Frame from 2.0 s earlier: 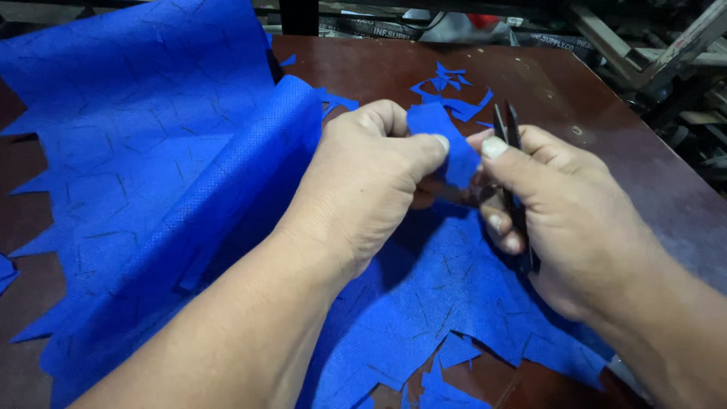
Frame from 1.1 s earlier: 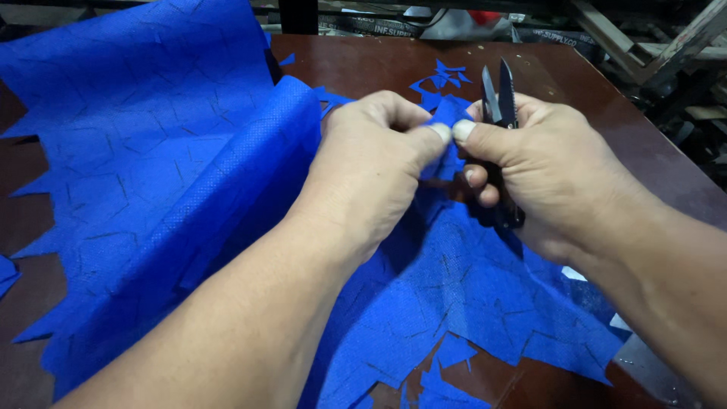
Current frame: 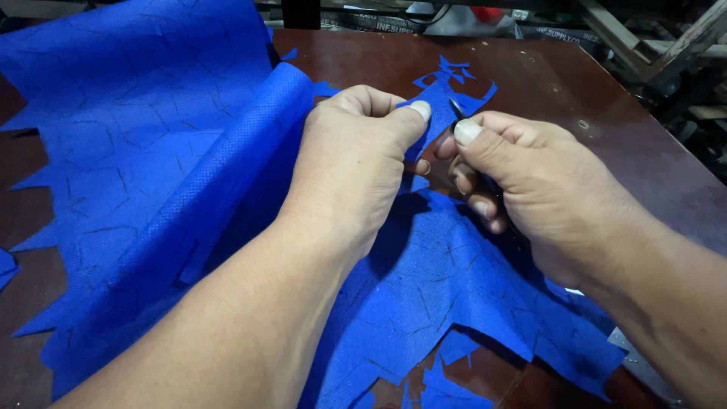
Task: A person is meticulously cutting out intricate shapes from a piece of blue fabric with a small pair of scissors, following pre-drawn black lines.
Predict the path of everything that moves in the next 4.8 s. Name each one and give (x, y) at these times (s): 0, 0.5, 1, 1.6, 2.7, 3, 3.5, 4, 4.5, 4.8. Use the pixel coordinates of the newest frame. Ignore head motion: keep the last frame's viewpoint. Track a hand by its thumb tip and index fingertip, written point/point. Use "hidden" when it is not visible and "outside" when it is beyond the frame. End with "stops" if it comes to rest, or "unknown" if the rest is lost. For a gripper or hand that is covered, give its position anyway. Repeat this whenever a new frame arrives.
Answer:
black thread snips: (491, 182) (492, 181) (493, 180) (502, 171) (512, 152) (495, 164) (499, 182) (495, 192) stops
small blue fabric piece: (429, 114) (434, 116) (443, 119) (435, 120) (470, 81) (442, 93) (417, 101) stops
left hand: (426, 107)/(419, 119) (433, 109)/(420, 122) (443, 117)/(429, 129) (419, 141)/(446, 115) (454, 66)/(466, 130) (450, 100)/(419, 129) (419, 103)/(409, 109) (417, 105)/(408, 113) (421, 111)/(409, 123) (425, 109)/(410, 122)
right hand: (456, 126)/(438, 157) (453, 125)/(452, 158) (459, 120)/(453, 156) (485, 106)/(460, 132) (475, 101)/(477, 108) (450, 125)/(461, 126) (476, 120)/(437, 147) (462, 136)/(438, 160) (460, 143)/(439, 167) (461, 144)/(439, 168)

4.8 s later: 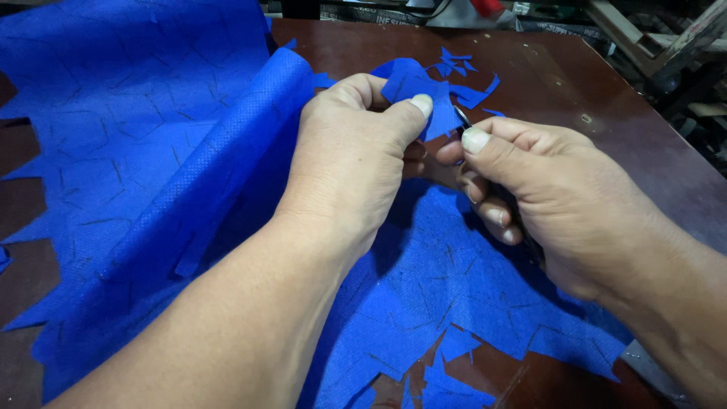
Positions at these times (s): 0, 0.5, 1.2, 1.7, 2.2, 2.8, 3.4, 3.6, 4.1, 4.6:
small blue fabric piece: (421, 94) (432, 100) (417, 94) (431, 95) (439, 100) (431, 98) (432, 96) (431, 97) (433, 97) (441, 98)
left hand: (429, 99)/(413, 113) (438, 108)/(426, 117) (413, 103)/(422, 105) (428, 97)/(418, 102) (433, 107)/(422, 110) (438, 101)/(407, 118) stops
right hand: (465, 135)/(443, 160) (461, 135)/(443, 160) (461, 138)/(424, 157) (463, 136)/(434, 168) (458, 140)/(440, 166) (466, 136)/(467, 180) (466, 137)/(460, 180) (464, 138)/(461, 178) (464, 135)/(456, 178) (487, 116)/(460, 152)

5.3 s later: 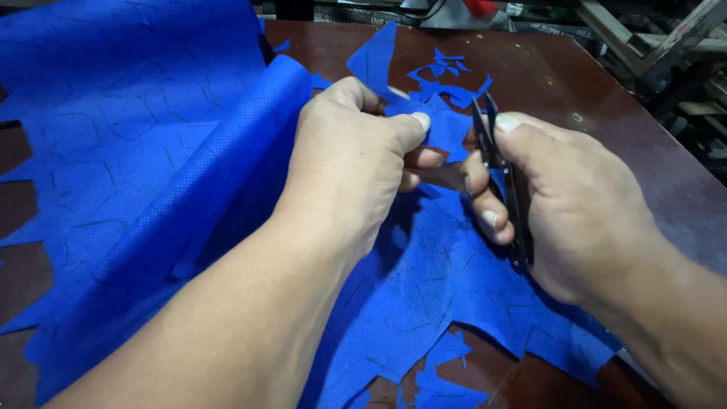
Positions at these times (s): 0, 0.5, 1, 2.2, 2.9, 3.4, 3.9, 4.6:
black thread snips: (503, 182) (501, 181) (488, 185) (502, 181) (496, 187) (490, 188) stops
small blue fabric piece: (413, 107) (400, 97) (413, 105) (426, 110) (439, 121) (439, 123) (438, 118) (447, 131)
left hand: (426, 122)/(412, 109) (422, 103)/(403, 112) (435, 115)/(425, 109) (426, 121)/(427, 107) (431, 107)/(430, 105) (432, 109)/(430, 107) (446, 124)/(440, 111) (452, 114)/(428, 128)
right hand: (494, 133)/(474, 168) (496, 121)/(458, 148) (468, 123)/(437, 162) (485, 115)/(466, 151) (482, 123)/(462, 173) (467, 127)/(463, 180) (465, 126)/(459, 178) (471, 124)/(465, 173)

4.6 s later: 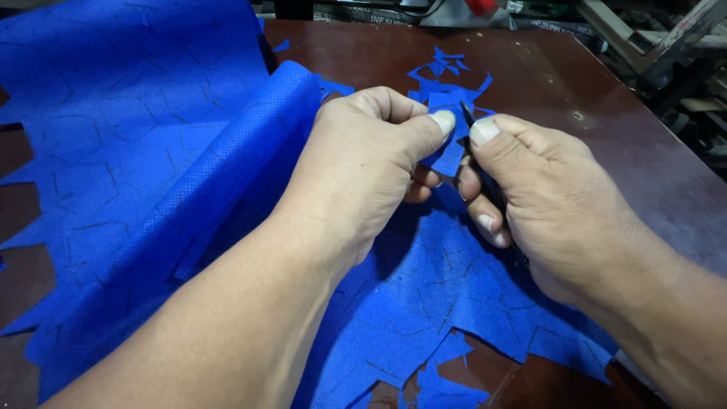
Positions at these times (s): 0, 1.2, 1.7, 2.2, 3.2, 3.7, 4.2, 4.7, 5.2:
small blue fabric piece: (448, 131) (428, 115) (431, 124) (435, 125) (437, 125) (438, 130) (433, 134) (431, 137) (437, 142)
left hand: (453, 113)/(429, 127) (408, 120)/(432, 94) (411, 118)/(443, 118) (417, 119)/(424, 111) (425, 118)/(417, 102) (431, 125)/(422, 95) (427, 128)/(419, 99) (424, 131)/(419, 109) (428, 137)/(428, 118)
right hand: (471, 123)/(465, 172) (469, 130)/(432, 161) (459, 133)/(431, 166) (460, 137)/(433, 168) (459, 134)/(437, 166) (462, 132)/(453, 177) (465, 128)/(448, 160) (464, 128)/(443, 164) (462, 131)/(463, 169)

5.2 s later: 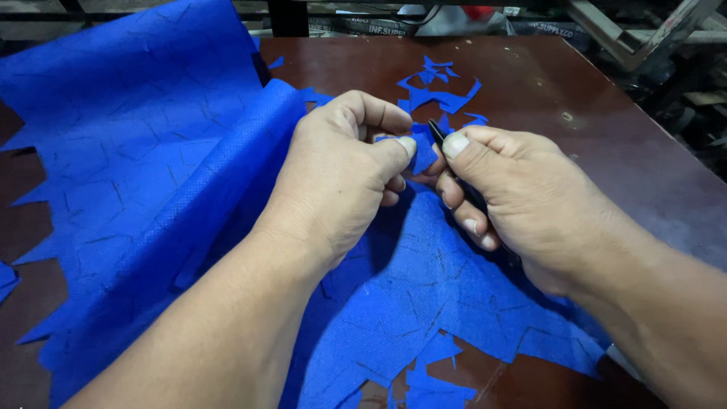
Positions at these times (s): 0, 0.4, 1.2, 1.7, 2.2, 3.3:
black thread snips: (474, 195) (476, 192) (492, 176) (488, 180) (487, 177) (599, 121)
small blue fabric piece: (419, 149) (424, 151) outside hidden hidden hidden
large blue fabric sheet with drawn lines: (227, 198) (227, 198) (227, 198) (227, 198) (227, 198) (250, 138)
left hand: (409, 145)/(410, 127) (406, 154)/(417, 137) outside (141, 163)/(70, 84) (378, 227)/(349, 229) (393, 183)/(377, 146)
right hand: (443, 137)/(445, 174) (455, 131)/(441, 171) (471, 128)/(444, 140) (467, 135)/(445, 143) (464, 138)/(445, 143) (550, 92)/(548, 85)

